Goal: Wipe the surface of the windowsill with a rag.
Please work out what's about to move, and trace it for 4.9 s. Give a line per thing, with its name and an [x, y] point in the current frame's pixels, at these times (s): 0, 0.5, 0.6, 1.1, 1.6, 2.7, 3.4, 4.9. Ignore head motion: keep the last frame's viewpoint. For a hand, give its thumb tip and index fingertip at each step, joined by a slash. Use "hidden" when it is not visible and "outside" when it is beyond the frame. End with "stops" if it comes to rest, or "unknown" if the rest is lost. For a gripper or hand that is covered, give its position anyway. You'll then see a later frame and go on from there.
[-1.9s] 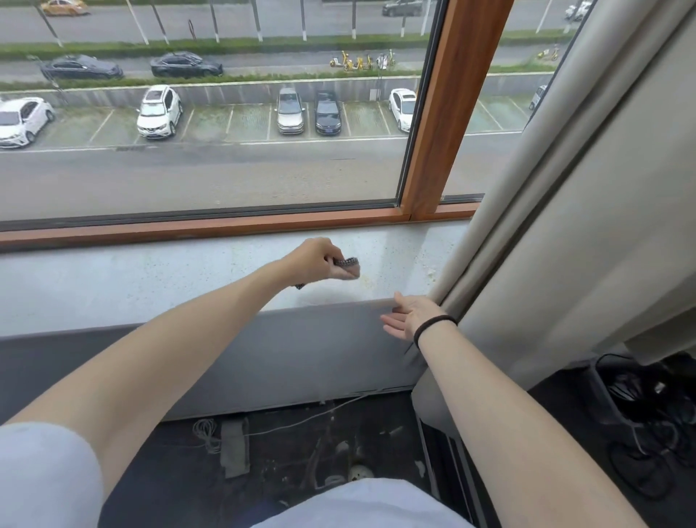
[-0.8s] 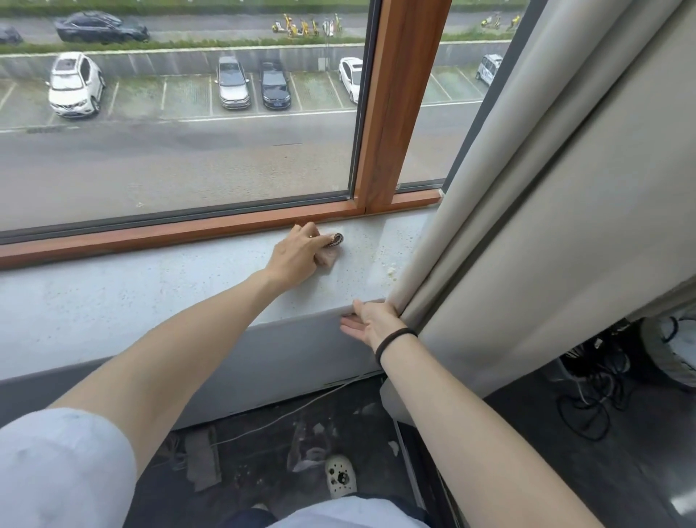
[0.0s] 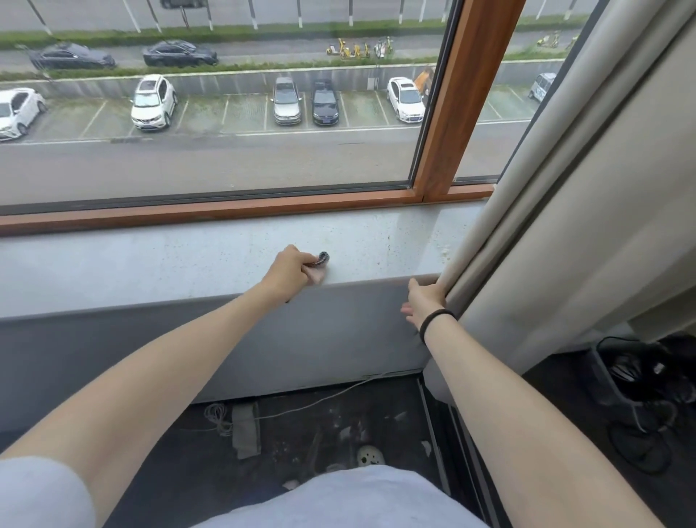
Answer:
pink rag with dark edging: [313, 271] [348, 259] [360, 257] [407, 217] [432, 203] [455, 260] [467, 223] [479, 262]
beige curtain: [587, 207] [609, 194] [616, 186] outside outside outside outside outside
left hand: [301, 265]/[318, 262] [368, 254]/[368, 253] [359, 255]/[370, 251] [416, 206]/[416, 213] [427, 205]/[425, 207] [457, 255]/[465, 253] [467, 224]/[477, 226] [469, 253]/[487, 262]
right hand: [412, 283]/[415, 290] [428, 245]/[422, 244] [442, 242]/[434, 237] [517, 270]/[514, 267] [516, 265]/[517, 278] [508, 261]/[515, 283] [508, 264]/[515, 283] [508, 263]/[505, 281]

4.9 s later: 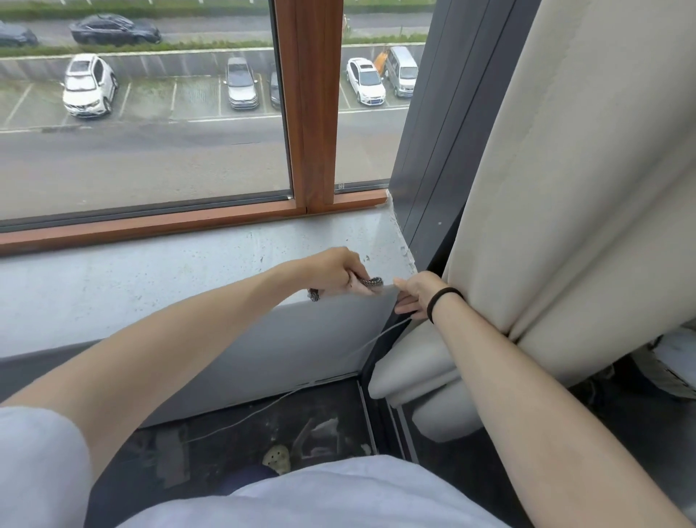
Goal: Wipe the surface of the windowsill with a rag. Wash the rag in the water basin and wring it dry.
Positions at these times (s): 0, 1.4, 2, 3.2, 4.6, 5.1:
pink rag with dark edging: [355, 286] [392, 271] [371, 287] [263, 231] hidden hidden
beige curtain: [576, 223] [598, 221] [623, 232] [514, 161] hidden hidden
left hand: [342, 276]/[365, 285] [391, 265]/[397, 271] [371, 282]/[385, 277] [248, 214]/[259, 221] unknown
right hand: [391, 282]/[392, 300] [392, 296]/[397, 305] [423, 316]/[409, 320] [293, 200]/[287, 200] unknown

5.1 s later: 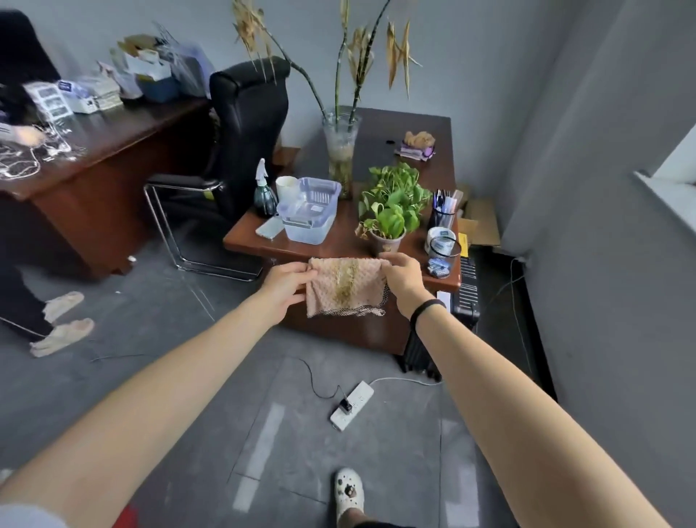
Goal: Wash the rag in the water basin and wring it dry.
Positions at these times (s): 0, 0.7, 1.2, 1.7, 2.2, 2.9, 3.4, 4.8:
pink rag with dark edging: [346, 286] [302, 187] [302, 196] [307, 209] [310, 215] [306, 204] [304, 195] [310, 213]
left hand: [317, 274]/[319, 269] [273, 169]/[279, 169] [291, 182]/[298, 175] [312, 202]/[317, 205] [306, 205]/[316, 195] [322, 191]/[311, 192] [325, 188]/[320, 201] [321, 199]/[315, 203]
right hand: [384, 264]/[378, 256] [328, 180]/[323, 173] [315, 187]/[316, 186] [302, 203]/[313, 209] [313, 216]/[318, 216] [322, 201]/[313, 201] [323, 198]/[314, 194] unknown

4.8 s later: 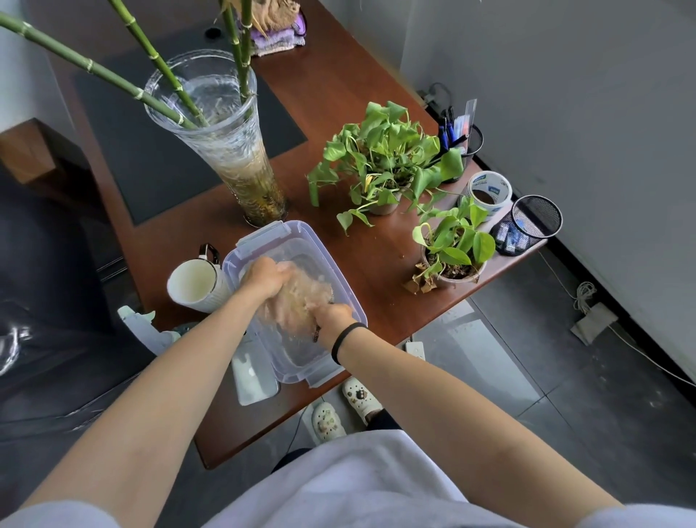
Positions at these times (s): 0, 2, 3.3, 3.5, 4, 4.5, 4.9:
pink rag with dark edging: [296, 302] [294, 307] [291, 300] [288, 308] [283, 298] [279, 295] [284, 301]
left hand: [290, 265]/[281, 276] [289, 294]/[283, 300] [287, 277]/[276, 290] [299, 282]/[283, 291] [286, 278]/[276, 283] [293, 270]/[269, 283] [295, 302]/[288, 299]

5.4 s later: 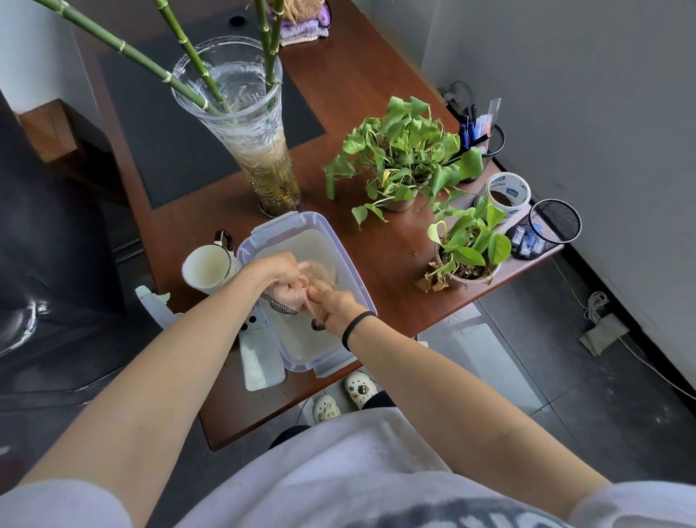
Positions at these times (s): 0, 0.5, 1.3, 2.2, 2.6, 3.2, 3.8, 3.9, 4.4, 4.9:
pink rag with dark edging: [297, 291] [302, 289] [295, 295] [286, 278] [275, 279] [286, 303] [273, 270] [277, 269] [292, 268] [301, 294]
left hand: [297, 284]/[301, 278] [298, 302]/[290, 288] [308, 273]/[288, 283] unknown
right hand: [309, 292]/[309, 288] [321, 287]/[323, 294] [300, 293]/[311, 292] [316, 277]/[316, 295] [323, 317]/[324, 294] [327, 303]/[327, 302] [316, 281]/[301, 274] [322, 282]/[305, 271] [328, 259]/[317, 257] [321, 292]/[309, 288]

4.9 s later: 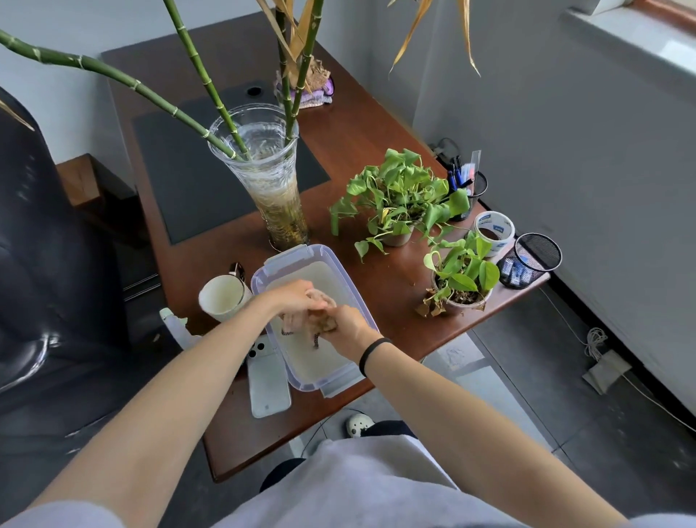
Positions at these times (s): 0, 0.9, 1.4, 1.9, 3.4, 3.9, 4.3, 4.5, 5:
pink rag with dark edging: [309, 319] [295, 320] [308, 326] [308, 330] [311, 321] [316, 350] [312, 338] [313, 328] [310, 320]
left hand: [328, 301]/[315, 307] [328, 277]/[325, 300] [323, 282]/[314, 293] [305, 293]/[300, 286] [299, 287]/[296, 290] [337, 271]/[333, 300] [315, 274]/[313, 300] [306, 275]/[299, 297] [308, 290]/[303, 292]
right hand: [327, 317]/[316, 313] [306, 297]/[300, 313] [328, 312]/[322, 315] [330, 324]/[326, 323] [331, 308]/[326, 320] [329, 293]/[319, 305] [309, 319]/[307, 332] [343, 292]/[320, 310] [328, 297]/[324, 307]

